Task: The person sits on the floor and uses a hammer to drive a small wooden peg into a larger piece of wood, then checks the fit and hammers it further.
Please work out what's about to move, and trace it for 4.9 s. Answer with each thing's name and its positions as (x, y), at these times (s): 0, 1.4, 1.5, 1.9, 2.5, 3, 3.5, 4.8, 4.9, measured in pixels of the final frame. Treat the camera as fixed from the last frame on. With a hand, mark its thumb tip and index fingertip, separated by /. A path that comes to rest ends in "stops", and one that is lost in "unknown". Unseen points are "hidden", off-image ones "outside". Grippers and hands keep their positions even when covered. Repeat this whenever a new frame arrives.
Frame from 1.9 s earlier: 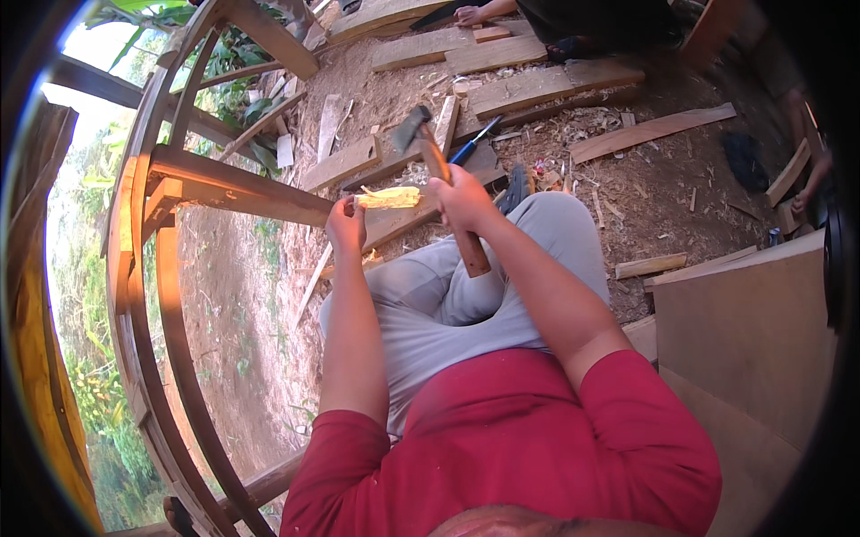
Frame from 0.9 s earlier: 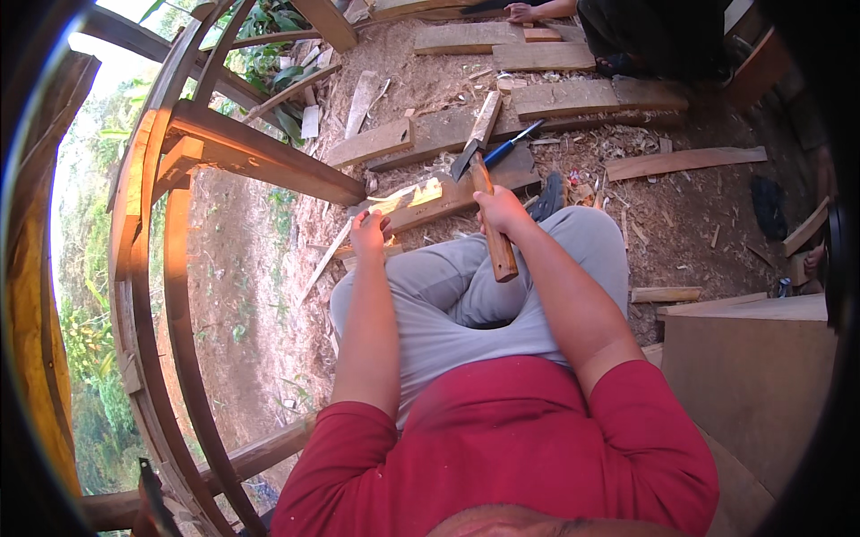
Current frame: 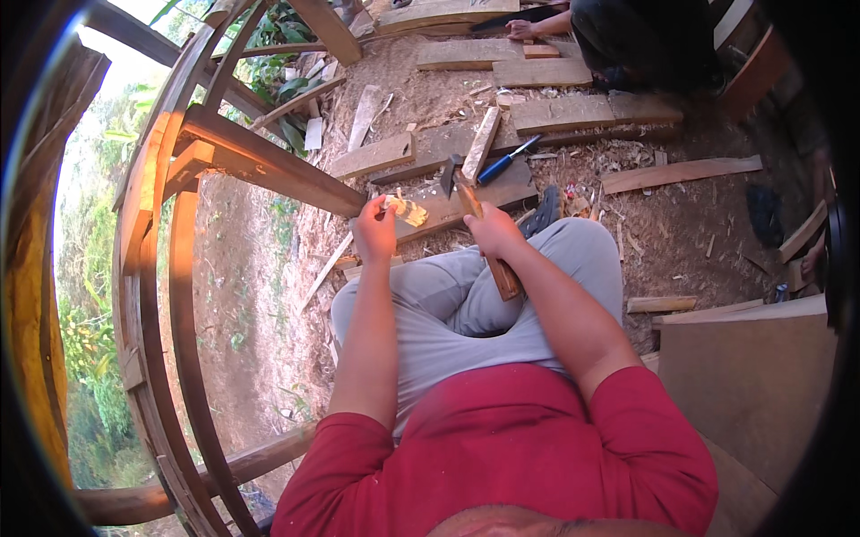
hatchet-like hammer with wooden handle: (477, 215) (442, 203) (443, 203) (446, 198) (458, 208) (458, 210) (454, 210) (501, 182) (488, 188)
small pale carved wood piece: (404, 209) (416, 192) (425, 204) (432, 201) (436, 203) (435, 204) (436, 203) (427, 218) (425, 227)
left hand: (391, 208)/(380, 201) (409, 188)/(400, 176) (414, 189)/(406, 177) (418, 183)/(413, 172) (426, 190)/(419, 182) (426, 192)/(418, 184) (426, 191)/(417, 182) (378, 199)/(379, 184) (376, 197)/(381, 181)
right hand: (465, 217)/(474, 216) (445, 226)/(460, 216) (449, 226)/(463, 217) (452, 220)/(466, 212) (458, 228)/(473, 219) (458, 229)/(469, 219) (458, 229)/(468, 214) (478, 186)/(487, 177) (465, 196)/(473, 184)

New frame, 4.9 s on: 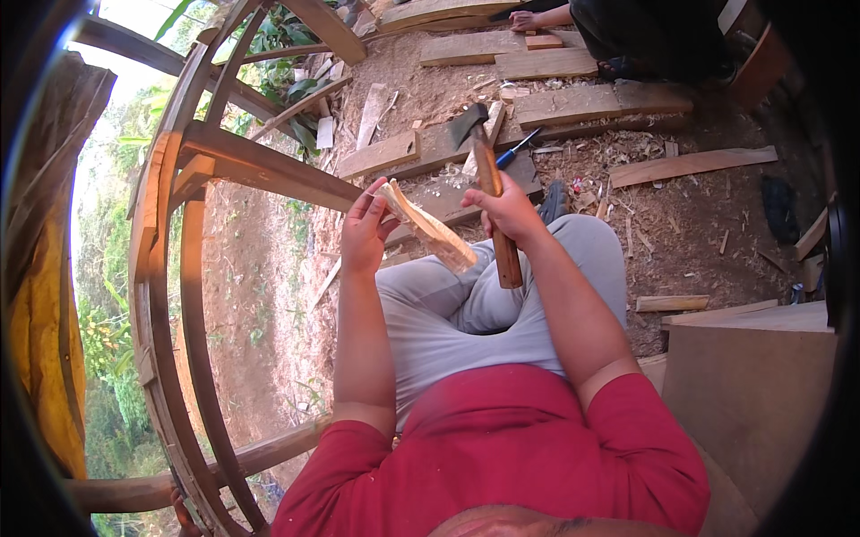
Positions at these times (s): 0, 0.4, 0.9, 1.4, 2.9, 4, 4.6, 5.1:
hatchet-like hammer with wooden handle: (492, 185) (469, 213) (488, 203) (474, 217) (436, 207) (438, 199) (428, 204) (423, 201)
small pale carved wood piece: (429, 226) (440, 226) (452, 196) (402, 215) stops
left hand: (379, 197)/(385, 181) (412, 196)/(411, 186) (449, 232)/(439, 213) (389, 220)/(381, 211) (403, 208)/(391, 206) (401, 208)/(390, 208) stops
right hand: (467, 194)/(477, 182) (445, 227)/(457, 211) (463, 203)/(478, 197) (469, 231)/(472, 217) (441, 218)/(449, 204) (439, 219)/(450, 205) (432, 217)/(442, 204) (427, 215)/(438, 203)

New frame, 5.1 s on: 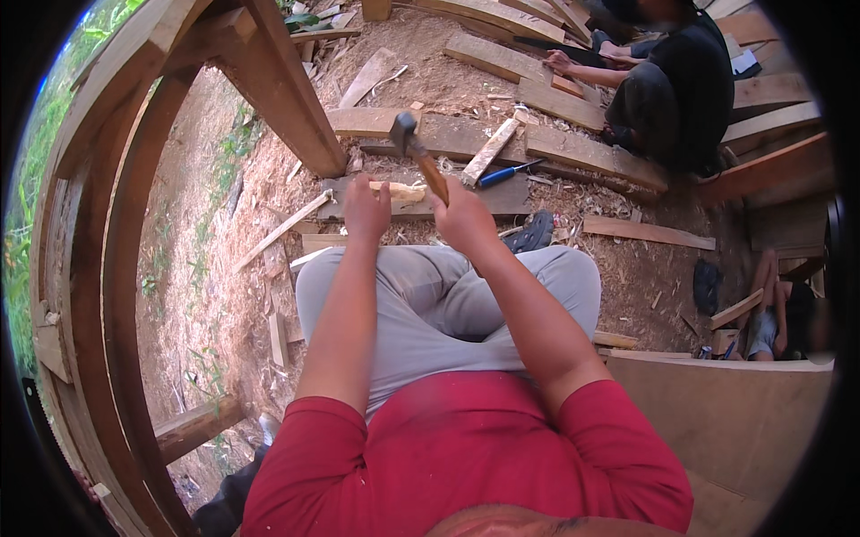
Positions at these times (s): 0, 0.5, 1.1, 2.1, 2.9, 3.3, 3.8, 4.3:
hatchet-like hammer with wooden handle: (439, 188) (446, 183) (444, 201) (437, 187) (489, 221) (468, 229) (483, 244) (483, 244)
small pale carved wood piece: (398, 191) (398, 190) (404, 192) (397, 191) (395, 168) (390, 192) (401, 191) (401, 188)
left hand: (386, 184)/(373, 181) (391, 183)/(377, 178) (392, 183)/(377, 179) (387, 186)/(373, 181) (380, 182)/(366, 178) (387, 202)/(376, 192) stops
right hand: (435, 203)/(446, 194) (439, 201)/(450, 192) (442, 213)/(450, 204) (435, 202)/(446, 191) (482, 222)/(480, 224) (477, 240)/(480, 241) (708, 325)/(721, 294) unknown

